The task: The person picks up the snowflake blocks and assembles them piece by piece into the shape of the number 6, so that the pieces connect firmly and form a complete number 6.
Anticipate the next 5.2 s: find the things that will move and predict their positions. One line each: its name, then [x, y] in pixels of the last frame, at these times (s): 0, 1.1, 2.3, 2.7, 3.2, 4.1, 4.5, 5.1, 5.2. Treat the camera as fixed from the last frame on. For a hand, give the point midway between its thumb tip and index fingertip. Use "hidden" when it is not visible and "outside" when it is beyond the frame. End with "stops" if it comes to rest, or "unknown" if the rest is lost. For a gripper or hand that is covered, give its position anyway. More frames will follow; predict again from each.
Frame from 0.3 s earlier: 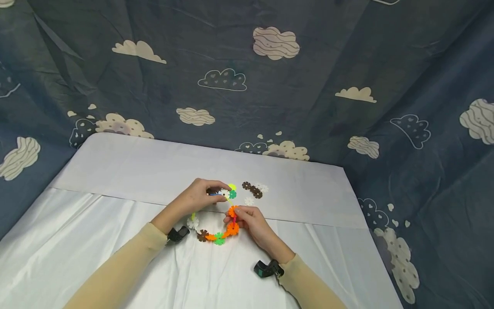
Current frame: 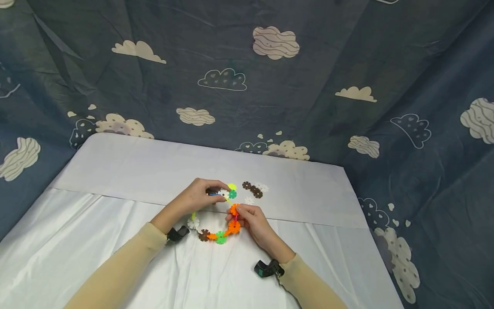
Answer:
multicolored snowflake block ring: [215, 215] [220, 220] [224, 202] [223, 200] [220, 208] [215, 225] stops
brown snowflake block: [247, 185] [247, 185] [247, 185] [247, 185] [247, 185] [245, 194] [237, 201] [234, 204] [234, 204]
left hand: [236, 195] [239, 198] [220, 184] [215, 186] [220, 189] [230, 202] stops
right hand: [238, 209] [240, 209] [248, 201] [263, 187] [254, 184] [252, 195] [246, 203] [242, 206] [242, 206]

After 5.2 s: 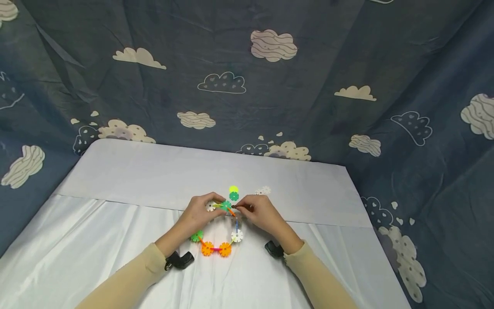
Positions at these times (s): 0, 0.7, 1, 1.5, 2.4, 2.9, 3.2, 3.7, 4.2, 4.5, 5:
white snowflake block: hidden hidden hidden hidden [252, 202] [247, 200] [243, 201] [242, 202] [241, 201] stops
right hand: [244, 208] [243, 208] [243, 208] [242, 208] [259, 202] [257, 200] [254, 202] [252, 202] stops

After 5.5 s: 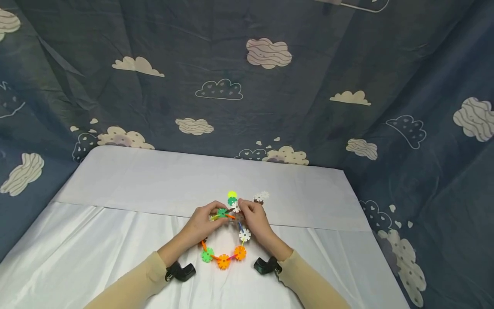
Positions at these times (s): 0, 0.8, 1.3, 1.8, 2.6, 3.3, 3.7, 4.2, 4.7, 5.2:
multicolored snowflake block ring: [225, 238] [229, 220] [226, 233] [226, 250] [227, 251] [232, 226] [229, 229] [223, 216] stops
brown snowflake block: [229, 210] [217, 196] [220, 209] hidden hidden hidden hidden hidden hidden hidden
brown snowflake block: hidden [260, 213] [253, 204] [242, 207] [239, 209] [231, 185] [232, 187] [232, 184] [235, 189] [235, 190]
white snowflake block: [235, 207] [221, 190] [224, 200] [234, 213] [234, 215] [226, 192] [228, 195] [228, 192] stops
white snowflake block: [259, 197] [259, 197] hidden hidden hidden hidden [261, 196] [253, 181] [245, 187] [241, 187]
left hand: [237, 214] [227, 200] [232, 204] [239, 210] [240, 212] [236, 191] [239, 189] [240, 187] [244, 193] [244, 193]
right hand: [247, 206] [268, 213] [261, 205] [251, 205] [247, 208] [266, 193] [266, 195] [258, 185] [254, 189] [250, 190]

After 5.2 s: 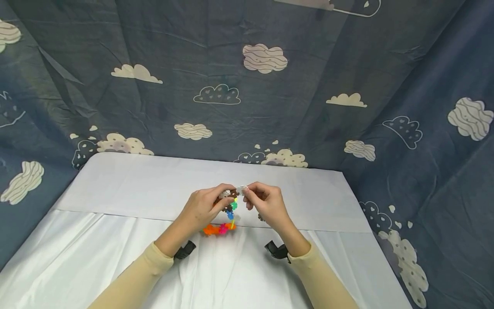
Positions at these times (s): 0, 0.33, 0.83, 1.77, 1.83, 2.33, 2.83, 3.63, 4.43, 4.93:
multicolored snowflake block ring: [218, 219] [218, 222] [221, 210] [219, 215] [220, 218] [230, 228] [237, 241] [238, 246] [236, 247] [235, 235]
brown snowflake block: [234, 193] [233, 193] [213, 176] [205, 178] [207, 180] [220, 187] [229, 197] [233, 201] [231, 202] [225, 195]
brown snowflake block: [261, 217] [261, 217] [261, 217] [258, 195] [257, 191] [258, 181] [257, 181] [249, 188] [245, 191] [236, 182]
white snowflake block: [226, 194] [219, 189] [208, 181] [205, 187] [207, 188] [219, 196] [228, 206] [231, 209] [230, 210] [224, 202]
white snowflake block: [240, 191] [238, 191] [216, 172] [205, 171] [208, 172] [222, 180] [233, 190] [237, 193] [234, 195] [226, 187]
left hand: [243, 196] [242, 195] [224, 178] [215, 175] [217, 175] [227, 177] [238, 186] [243, 191] [242, 192] [232, 184]
right hand: [249, 193] [248, 194] [269, 200] [265, 197] [265, 194] [265, 184] [263, 184] [255, 190] [251, 193] [253, 186]

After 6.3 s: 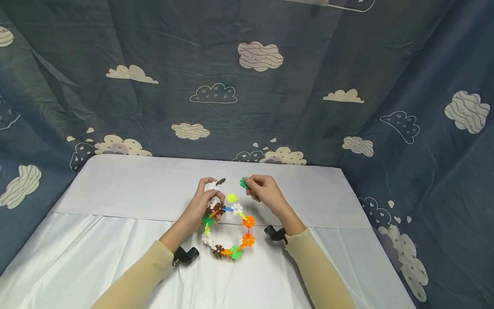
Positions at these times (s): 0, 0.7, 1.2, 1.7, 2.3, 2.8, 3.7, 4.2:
multicolored snowflake block ring: [228, 232] [229, 236] [229, 238] [232, 242] [225, 233] [225, 232] [228, 237] [226, 237]
brown snowflake block: [221, 181] [226, 188] [229, 191] [229, 193] [218, 186] [217, 183] [222, 185] [223, 186]
white snowflake block: [212, 186] [216, 190] [221, 194] [220, 195] [209, 188] [208, 187] [213, 188] [213, 188]
white snowflake block: hidden hidden hidden hidden [258, 206] [256, 191] [240, 182] [241, 183]
green snowflake block: [244, 183] [239, 186] [236, 190] [235, 191] [224, 181] [223, 178] [228, 180] [229, 181]
left hand: [224, 185] [234, 187] [238, 192] [237, 193] [226, 186] [226, 184] [229, 187] [232, 187]
right hand: [251, 184] [247, 187] [245, 190] [244, 191] [264, 203] [261, 194] [248, 185] [249, 185]

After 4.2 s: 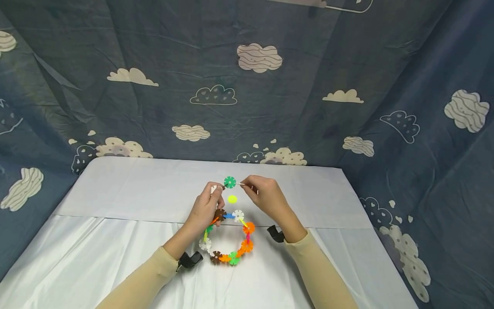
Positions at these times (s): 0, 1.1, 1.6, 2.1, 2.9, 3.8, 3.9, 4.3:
multicolored snowflake block ring: [227, 238] [228, 239] [230, 228] [230, 224] [222, 209] [221, 216] stops
brown snowflake block: [223, 187] [224, 188] [214, 181] [212, 181] hidden hidden hidden hidden
white snowflake block: [214, 189] [215, 190] [205, 185] [204, 185] [202, 171] [202, 174] [203, 174] [206, 176]
white snowflake block: [241, 184] [239, 184] [228, 176] [226, 175] [224, 160] [225, 165] [225, 165] [228, 167]
green snowflake block: [229, 182] [230, 183] [219, 176] [217, 175] [215, 160] [215, 163] [216, 163] [219, 166]
yellow snowflake block: [232, 199] [232, 199] [232, 199] [232, 199] [232, 199] [235, 201] [237, 201] [241, 174]
left hand: [232, 188] [233, 188] [222, 181] [223, 179] [223, 160] [225, 161] [226, 161] [229, 165]
right hand: [249, 186] [245, 184] [240, 196] [238, 203] [232, 190] [245, 200] [244, 196] [253, 173]

